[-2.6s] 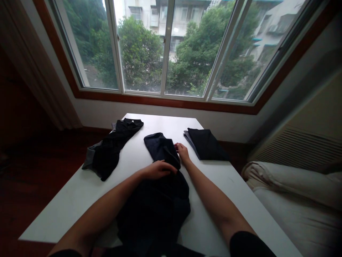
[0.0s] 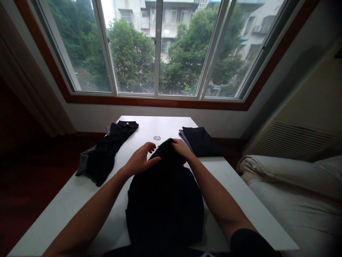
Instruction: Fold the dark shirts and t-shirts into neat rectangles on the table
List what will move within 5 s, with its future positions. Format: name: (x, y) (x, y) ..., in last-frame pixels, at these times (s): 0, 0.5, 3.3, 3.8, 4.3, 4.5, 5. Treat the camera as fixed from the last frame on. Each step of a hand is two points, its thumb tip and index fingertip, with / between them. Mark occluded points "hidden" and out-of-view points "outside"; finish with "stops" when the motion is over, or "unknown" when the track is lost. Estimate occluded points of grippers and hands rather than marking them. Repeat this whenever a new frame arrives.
navy button-up shirt: (166, 196) (168, 190) (157, 183) (153, 172) (154, 169) (155, 168) (155, 179)
left hand: (160, 160)/(158, 151) (154, 157)/(154, 154) unknown
right hand: (169, 143)/(169, 147) (175, 137)/(175, 141) (224, 148)/(217, 147) (180, 128)/(182, 127) (167, 150)/(166, 144) (173, 163)/(170, 155) (175, 188)/(173, 173)

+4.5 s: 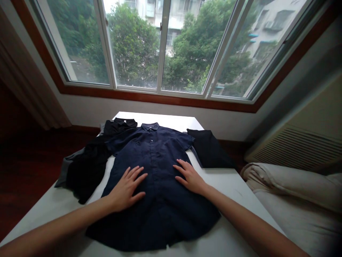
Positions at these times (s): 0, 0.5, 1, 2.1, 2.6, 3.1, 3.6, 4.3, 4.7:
navy button-up shirt: (154, 184) (154, 203) (152, 206) (158, 198) (155, 195) (158, 196) (155, 195) (148, 196) (146, 194)
left hand: (144, 193)/(148, 174) (134, 247)/(146, 211) (146, 222)/(158, 201) (190, 157)/(186, 149) (177, 146)/(179, 145) (173, 153)/(173, 148) (138, 143)/(137, 139) (109, 140)/(107, 141) (118, 132)/(114, 136)
right hand: (176, 177)/(173, 166) (178, 216)/(176, 194) (196, 161)/(193, 158) (199, 145)/(201, 139) (190, 141)/(192, 134) (176, 153)/(175, 147) (175, 152)/(176, 145) (125, 154)/(127, 147) (126, 151)/(133, 142)

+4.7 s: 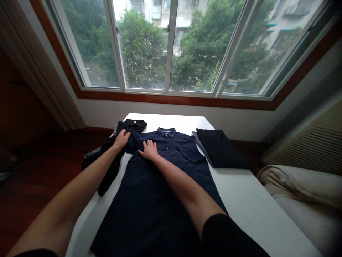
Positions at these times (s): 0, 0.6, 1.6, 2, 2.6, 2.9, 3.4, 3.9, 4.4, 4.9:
navy button-up shirt: (158, 191) (159, 191) (165, 190) (165, 189) (166, 182) (166, 183) (161, 180) (153, 180) (154, 181) (155, 187)
left hand: (130, 132)/(127, 136) (153, 144)/(151, 147) (158, 146)/(155, 141) (156, 149)/(153, 142) (221, 245)/(228, 237) outside (207, 244)/(207, 243) (166, 247)/(172, 238) outside/(207, 246) outside/(220, 254)
right hand: (137, 150)/(144, 141) (158, 151)/(159, 147) (187, 143)/(188, 141) (185, 143)/(189, 139) (188, 138)/(190, 133) (187, 136)/(187, 135) (179, 128)/(179, 129) (166, 130)/(165, 129) (164, 138)/(166, 134) (162, 144)/(164, 140)

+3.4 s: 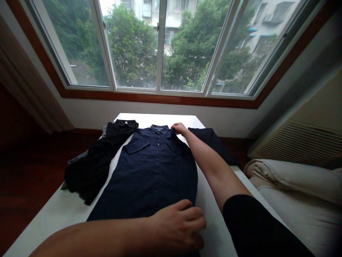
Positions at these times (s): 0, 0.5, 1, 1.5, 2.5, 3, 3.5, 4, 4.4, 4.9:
navy button-up shirt: (152, 182) (144, 183) (145, 184) (147, 190) (151, 183) (153, 181) (161, 185) (161, 187) stops
left hand: (198, 247)/(197, 246) (157, 254)/(163, 244) outside/(198, 247) outside/(211, 254) (140, 141)/(139, 135) (140, 135)/(136, 131) (151, 132)/(149, 129) (153, 144)/(156, 141) (154, 149)/(157, 148) (157, 147)/(157, 147)
right hand: (171, 128)/(171, 129) (158, 130)/(157, 129) (156, 138)/(158, 134) (154, 145)/(156, 140) outside/(108, 238) (126, 245)/(120, 230) outside outside (147, 244)/(145, 240) outside/(144, 246)

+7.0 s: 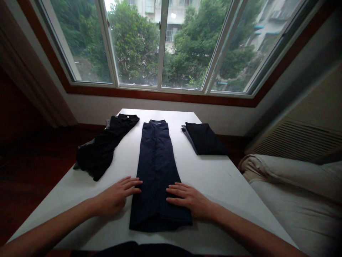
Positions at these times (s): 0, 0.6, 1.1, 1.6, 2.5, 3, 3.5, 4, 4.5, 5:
navy button-up shirt: (158, 173) (158, 172) (162, 188) (163, 184) (156, 173) (157, 165) (156, 158) (157, 157) (157, 157) (156, 153)
left hand: (123, 202)/(143, 194) (142, 209)/(154, 199) (141, 241)/(165, 243) (141, 149)/(144, 151) (154, 155)/(157, 148) (156, 152)/(156, 144) (155, 145)/(155, 138) (156, 172)/(158, 159) (148, 184)/(154, 166) (147, 172)/(147, 173)
right hand: (178, 210)/(166, 201) (183, 204)/(169, 199) (203, 234)/(181, 241) (184, 160)/(190, 164) (161, 154)/(160, 147) (164, 156)/(165, 147) (165, 144)/(166, 138) (167, 166)/(167, 155) (164, 180)/(162, 164) (165, 184)/(159, 171)

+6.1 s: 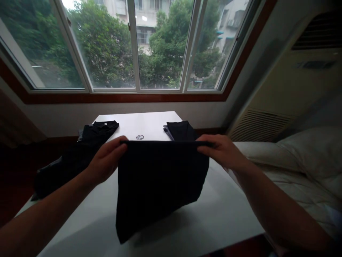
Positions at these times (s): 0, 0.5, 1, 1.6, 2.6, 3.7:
navy button-up shirt: (159, 182) (178, 99) (188, 135) stops
black polo shirt: (77, 157) (77, 157) (77, 157) (77, 157) (124, 156) (133, 168)
right hand: (194, 148)/(192, 149) (204, 79)/(205, 81) unknown

